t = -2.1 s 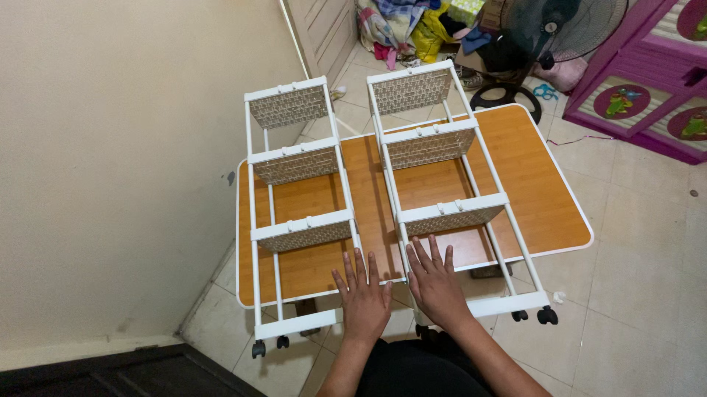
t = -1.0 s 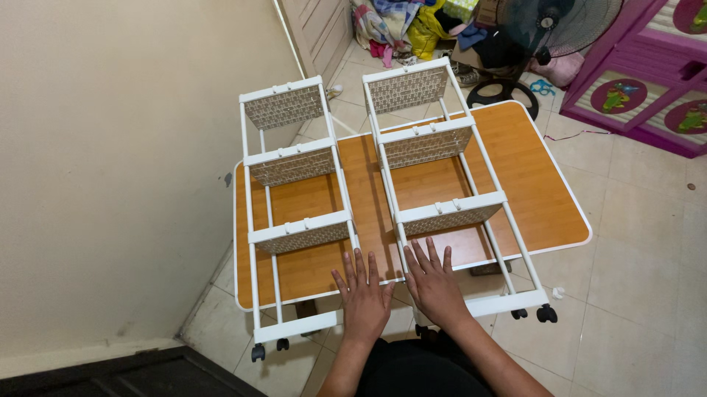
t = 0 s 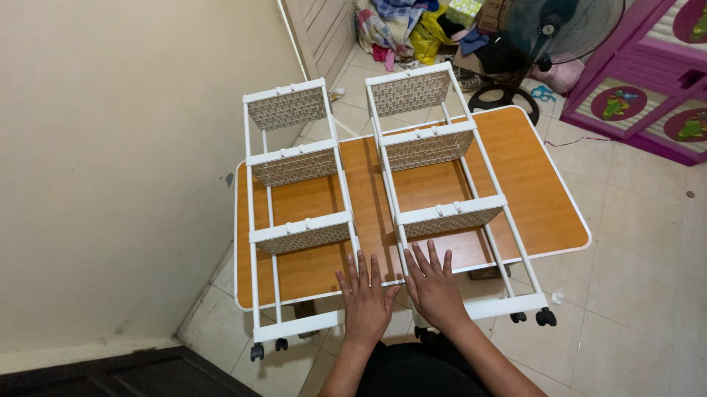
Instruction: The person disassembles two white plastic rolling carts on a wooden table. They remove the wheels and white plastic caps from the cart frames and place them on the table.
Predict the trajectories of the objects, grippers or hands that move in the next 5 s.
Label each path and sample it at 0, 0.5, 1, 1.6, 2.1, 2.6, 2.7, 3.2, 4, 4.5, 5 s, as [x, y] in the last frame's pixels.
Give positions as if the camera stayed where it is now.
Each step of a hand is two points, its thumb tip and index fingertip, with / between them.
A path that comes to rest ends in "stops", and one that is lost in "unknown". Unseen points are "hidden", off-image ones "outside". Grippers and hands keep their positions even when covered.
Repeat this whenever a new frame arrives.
white four-tier plastic rolling cart: [440, 185] [440, 185] [440, 185] [440, 185] [443, 186] [442, 186] [447, 184] [495, 165] [498, 170] [490, 173] [497, 153]
left hand: [399, 285]/[372, 255] [399, 285]/[373, 255] [391, 290]/[382, 262] [408, 296]/[392, 266] [409, 272]/[390, 248] [402, 280]/[389, 261] [404, 283]/[392, 261] [448, 255]/[435, 236] [458, 254]/[444, 239] [438, 202]/[429, 195] [446, 178]/[444, 175]
right hand: [406, 279]/[408, 250] [407, 279]/[408, 251] [427, 280]/[430, 252] [512, 281]/[522, 260] [512, 252]/[520, 232] [513, 258]/[514, 240] [520, 257]/[522, 238] [569, 239]/[573, 220] [571, 235]/[573, 226] [552, 179]/[554, 172] [560, 162]/[557, 152]

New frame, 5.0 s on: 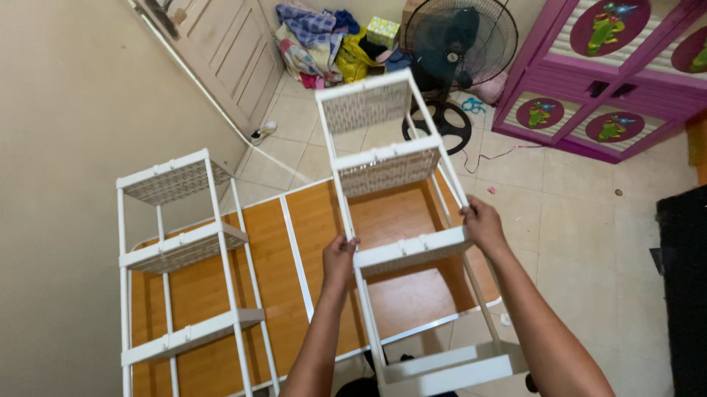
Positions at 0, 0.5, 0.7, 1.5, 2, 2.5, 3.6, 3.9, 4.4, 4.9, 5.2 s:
white four-tier plastic rolling cart: [401, 206] [385, 155] [374, 160] [350, 181] [320, 201] [330, 193] [324, 207] [322, 205] [322, 206] [340, 200] [352, 205]
left hand: [355, 239]/[355, 234] [320, 225]/[316, 207] [306, 233]/[301, 215] [288, 250]/[282, 235] [274, 261]/[251, 234] [286, 236]/[248, 199] [397, 278]/[376, 229] [386, 267]/[363, 230] [303, 258]/[245, 209] [274, 235]/[257, 207] [290, 244]/[268, 226]
right hand: [465, 207]/[461, 195] [465, 186]/[470, 170] [455, 199]/[458, 183] [424, 223]/[427, 207] [407, 230]/[406, 202] [396, 213]/[392, 176] [422, 216]/[413, 186] [391, 235]/[388, 212] [401, 212]/[422, 176] [385, 256]/[385, 242] [352, 270]/[355, 258]

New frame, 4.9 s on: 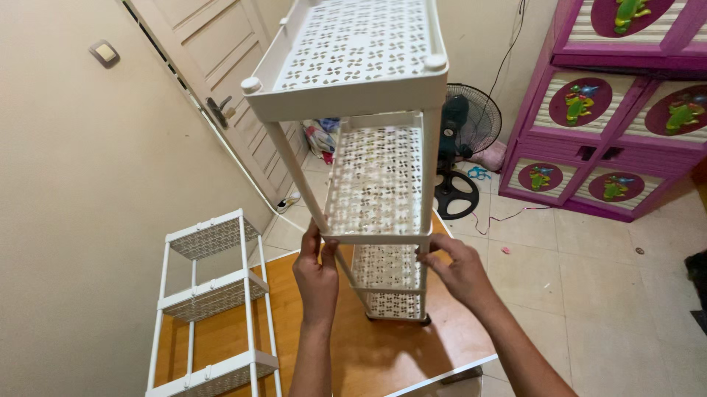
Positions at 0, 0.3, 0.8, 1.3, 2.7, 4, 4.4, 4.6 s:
white four-tier plastic rolling cart: [382, 216] [394, 215] [388, 215] [406, 209] [397, 219] [391, 217] [389, 222] [385, 224]
left hand: [332, 242]/[320, 220] [352, 239]/[335, 225] [395, 250]/[368, 238] [354, 234]/[335, 213] [410, 256]/[374, 210] [343, 236]/[324, 214] [403, 270]/[380, 236] [400, 261]/[378, 236]
right hand: [423, 258]/[422, 248] [398, 269]/[399, 259] [435, 211]/[439, 186] [435, 208]/[427, 183] [427, 280]/[435, 235] [431, 258]/[433, 240] [408, 272]/[409, 255] [403, 278]/[401, 261]

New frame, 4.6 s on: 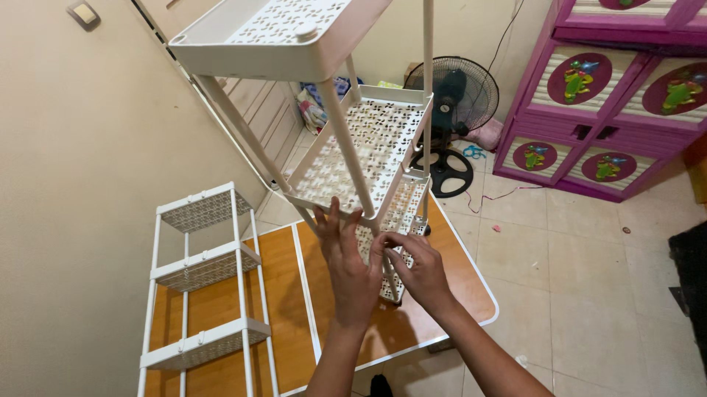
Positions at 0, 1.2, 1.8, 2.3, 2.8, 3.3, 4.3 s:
white four-tier plastic rolling cart: [369, 198] [334, 203] [337, 213] [350, 200] [400, 187] [412, 216] [409, 228]
left hand: [383, 235]/[360, 211] [251, 243]/[232, 216] [275, 285]/[266, 264] [306, 274]/[296, 258] [368, 257]/[351, 245] [387, 273]/[372, 260] [386, 274]/[371, 263]
right hand: [388, 253]/[386, 236] [402, 206]/[407, 188] [394, 236]/[398, 220] [405, 237]/[408, 223] [476, 216]/[478, 196] [480, 235]/[480, 217] [472, 243]/[472, 228]

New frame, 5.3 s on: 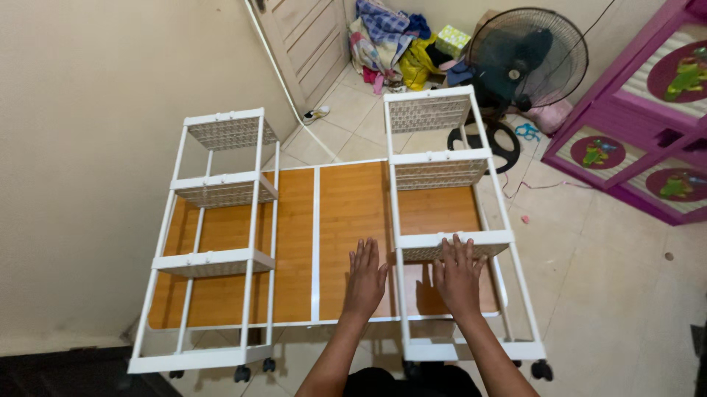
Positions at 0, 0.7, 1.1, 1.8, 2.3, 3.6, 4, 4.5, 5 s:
white four-tier plastic rolling cart: [219, 225] [219, 225] [219, 225] [219, 225] [227, 214] [229, 153] [245, 173] [252, 184] [236, 184]
left hand: [387, 264]/[373, 241] [273, 279]/[266, 256] [228, 286]/[219, 266] [160, 295]/[143, 275] [158, 281]/[159, 263] [128, 227]/[121, 207] [142, 232]/[137, 215] [150, 238]/[146, 219] [134, 232]/[126, 214]
right hand: [437, 263]/[445, 239] [316, 272]/[322, 253] [287, 274]/[291, 253] [240, 279]/[250, 258] [250, 278]/[261, 264] [251, 235]/[256, 230] [268, 242]/[271, 239] [270, 246]/[274, 241] [242, 246]/[260, 224]

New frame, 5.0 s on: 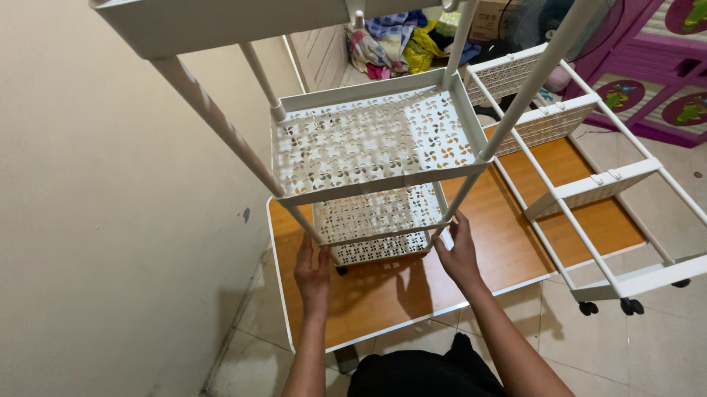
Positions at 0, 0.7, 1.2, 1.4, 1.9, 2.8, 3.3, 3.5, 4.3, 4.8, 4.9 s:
white four-tier plastic rolling cart: [377, 185] [384, 180] [387, 176] [381, 175] [380, 180] [392, 188] [397, 189] [394, 186] [380, 180] [370, 191] [368, 196]
left hand: [326, 247]/[308, 231] [339, 222]/[295, 196] [361, 211]/[328, 183] [396, 244]/[372, 208] [436, 246]/[428, 232] [352, 228]/[352, 219] [337, 226]/[311, 204] [385, 263]/[345, 231] [356, 250]/[349, 239] [314, 234]/[298, 219] [308, 224]/[300, 215]
right hand: [433, 237]/[450, 209] [459, 219]/[459, 202] [440, 239]/[440, 223] [475, 205]/[474, 192] [462, 181]/[462, 168] [431, 253]/[434, 240] [430, 245]/[426, 233] [471, 191]/[473, 177] [456, 180]/[455, 164] [449, 229]/[449, 216] [443, 239]/[444, 226]

